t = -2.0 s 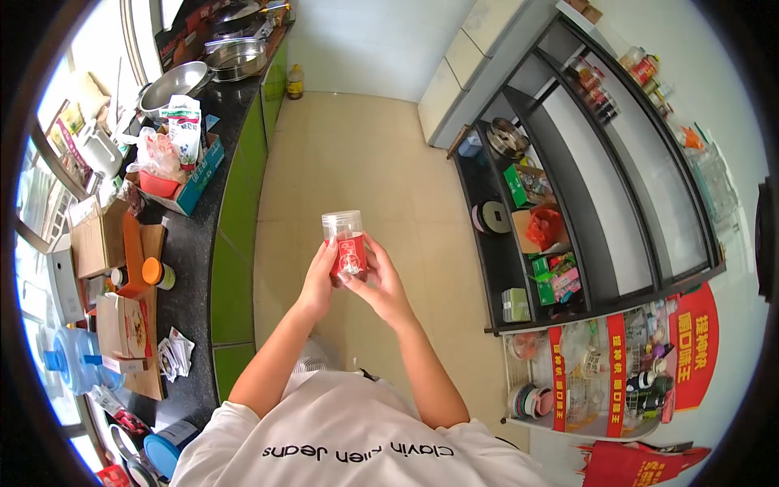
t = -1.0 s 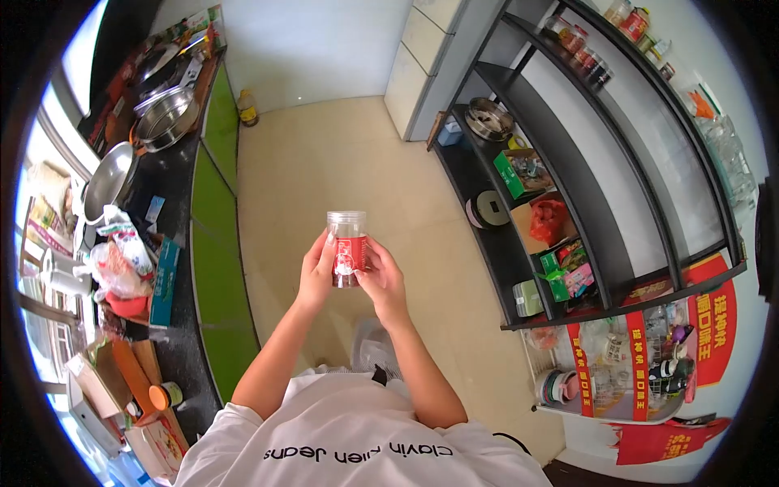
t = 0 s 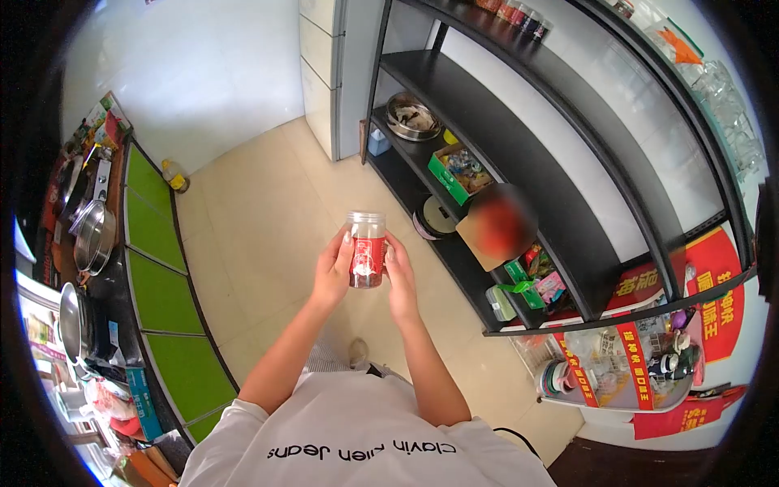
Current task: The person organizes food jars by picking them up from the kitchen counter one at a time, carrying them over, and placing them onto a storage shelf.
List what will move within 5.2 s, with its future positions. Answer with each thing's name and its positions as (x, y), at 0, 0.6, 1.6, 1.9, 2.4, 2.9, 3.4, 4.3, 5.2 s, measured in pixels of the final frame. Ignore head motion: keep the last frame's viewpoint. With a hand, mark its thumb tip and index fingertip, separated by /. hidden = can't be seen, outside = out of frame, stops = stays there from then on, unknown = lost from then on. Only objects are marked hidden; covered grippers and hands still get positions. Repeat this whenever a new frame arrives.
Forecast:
clear jar with red label: (366, 250) (360, 133) (354, 70) (405, 30) (509, 19) (534, 44) (549, 46) (552, 39) (552, 39)
left hand: (347, 238)/(352, 227) (344, 112)/(352, 111) (350, 66)/(353, 55) (401, 25)/(406, 15) (503, 12)/outside (528, 41)/(534, 29) (542, 46)/(544, 34) (535, 43)/(541, 41) (536, 48)/(546, 44)
right hand: (388, 252)/(385, 231) (362, 125)/(372, 119) (360, 63)/(367, 61) (409, 21)/(418, 19) (509, 9)/(520, 4) (532, 36)/(541, 36) (544, 46)/(550, 42) (539, 46)/(543, 39) (539, 49)/(551, 47)

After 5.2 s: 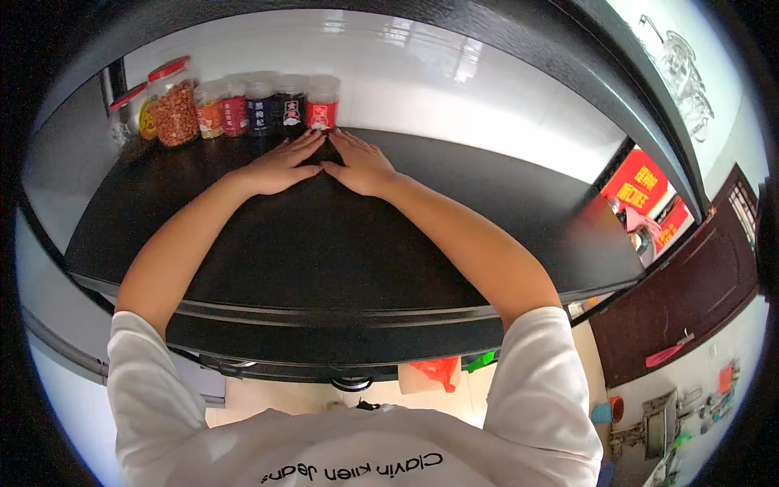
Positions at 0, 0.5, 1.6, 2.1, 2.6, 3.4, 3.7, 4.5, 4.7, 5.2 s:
left hand: (317, 171)/(321, 136) (318, 171)/(316, 133) outside outside outside unknown
right hand: (324, 166)/(334, 132) (319, 155)/(333, 131) (329, 385)/(328, 374) (393, 453)/(390, 442) outside/(478, 486) outside outside outside outside unknown

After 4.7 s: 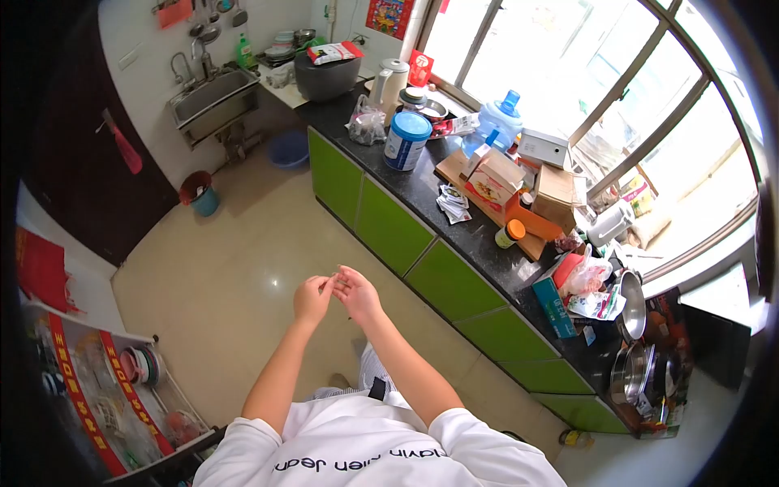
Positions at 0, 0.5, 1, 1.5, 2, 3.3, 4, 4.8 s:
jar with orange lid and yellow-green label: (510, 234) (510, 234) (510, 234) (510, 234) (510, 235) (545, 254) (521, 385) outside
left hand: (332, 279)/(329, 279) (377, 210)/(370, 215) (462, 222)/(453, 223) (506, 241)/(501, 238) (506, 229)/(510, 216) (558, 239)/(553, 256) (554, 374)/(537, 390) outside
right hand: (346, 273)/(339, 268) (384, 206)/(380, 201) (471, 223)/(466, 220) (513, 247)/(512, 244) (510, 241)/(522, 243) (550, 240)/(561, 262) (536, 407)/(534, 402) outside

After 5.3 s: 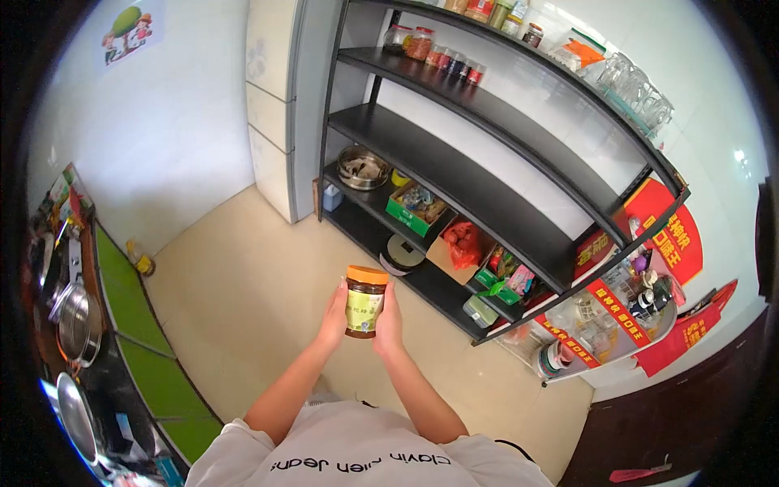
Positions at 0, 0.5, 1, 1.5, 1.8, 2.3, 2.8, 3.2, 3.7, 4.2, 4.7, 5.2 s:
jar with orange lid and yellow-green label: (364, 302) (346, 245) (385, 184) (437, 126) (453, 94) (468, 78) (481, 81) (486, 82) stops
left hand: (340, 282)/(356, 282) (328, 229)/(345, 234) (387, 185)/(386, 182) (433, 121)/(437, 125) (452, 86)/(455, 93) (469, 71)/(467, 77) (477, 81)/(474, 77) (478, 86)/(473, 86) (476, 88)/(480, 87) (476, 88)/(481, 86) (475, 91)/(477, 91) (481, 95)/(482, 97)
right hand: (395, 283)/(372, 278) (372, 233)/(358, 232) (409, 180)/(397, 180) (439, 124)/(448, 123) (454, 93)/(465, 90) (469, 73)/(478, 71) (476, 84)/(492, 84) (482, 86)/(497, 86) (485, 89)/(495, 91) (486, 90)/(491, 93) (481, 89)/(484, 86) (485, 100)/(487, 98)

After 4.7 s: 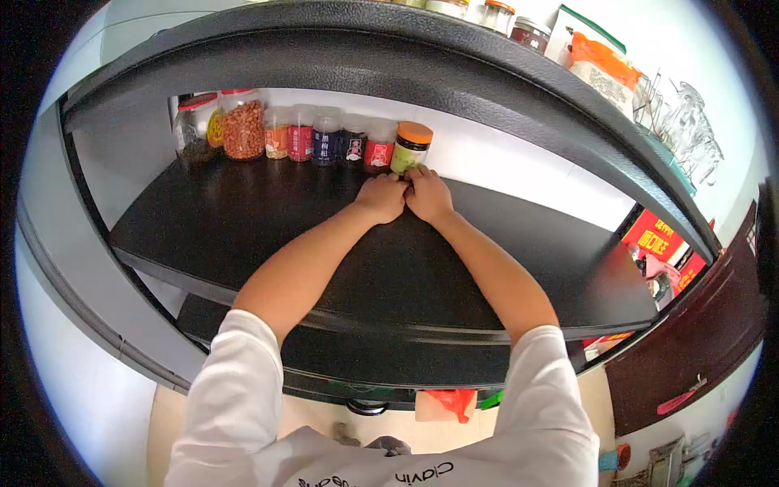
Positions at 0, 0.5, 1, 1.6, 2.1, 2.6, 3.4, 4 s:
left hand: (398, 199)/(400, 192) (463, 278)/(465, 274) (530, 431)/(536, 427) outside outside unknown
right hand: (410, 189)/(411, 177) (474, 284)/(473, 266) (532, 435)/(541, 419) outside outside unknown

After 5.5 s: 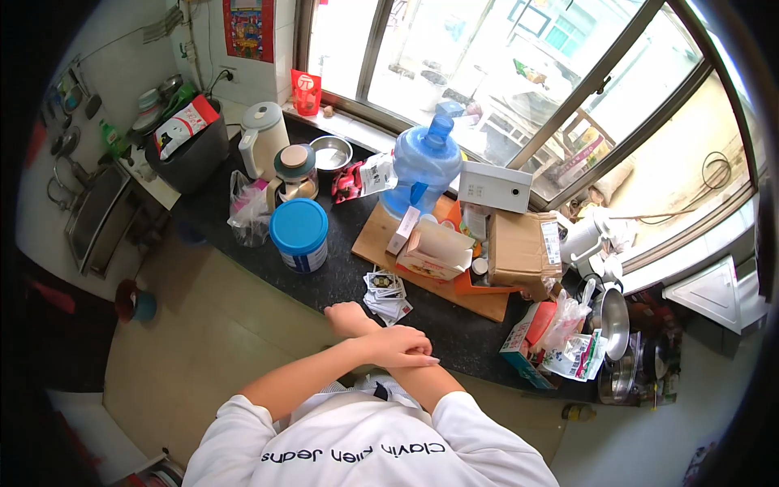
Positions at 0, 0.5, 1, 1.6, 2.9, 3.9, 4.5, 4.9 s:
small pale pink box: (403, 230) (403, 230) (403, 230) (403, 230) (406, 226) (401, 222) (410, 214) (410, 211)
open red and cream carton: (436, 252) (436, 252) (436, 252) (436, 252) (436, 252) (442, 267) (443, 256) (442, 259)
left hand: (431, 364)/(425, 355) (386, 271)/(382, 260) (352, 234)/(340, 212) (290, 190)/(287, 168) (391, 232)/(407, 211) (394, 245)/(411, 224) (420, 232)/(433, 226) (440, 229)/(448, 215)
right hand: (333, 323)/(335, 320) (346, 273)/(344, 269) (323, 242)/(325, 236) (272, 185)/(279, 180) (409, 235)/(418, 223) (431, 276)/(427, 272) (458, 243)/(453, 239) (451, 229)/(456, 217)

